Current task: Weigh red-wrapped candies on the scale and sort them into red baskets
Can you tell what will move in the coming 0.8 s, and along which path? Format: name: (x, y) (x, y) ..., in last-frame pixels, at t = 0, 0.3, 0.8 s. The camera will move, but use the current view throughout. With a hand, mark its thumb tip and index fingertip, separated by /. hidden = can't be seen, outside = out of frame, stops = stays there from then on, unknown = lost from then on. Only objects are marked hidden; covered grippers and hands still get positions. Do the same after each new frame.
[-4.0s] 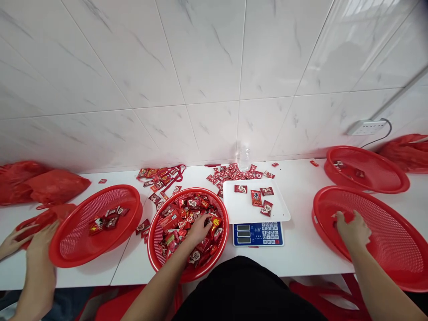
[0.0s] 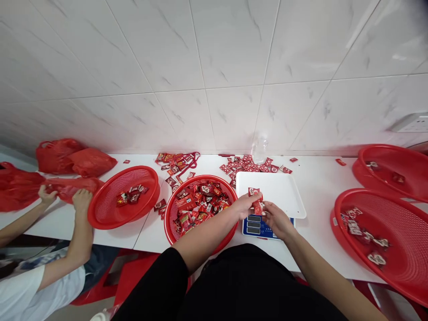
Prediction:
left hand: (261, 194)/(261, 197) (226, 198)/(223, 192) (211, 209)/(213, 198)
right hand: (264, 203)/(263, 204) (278, 210)/(276, 209) (271, 214)/(268, 213)

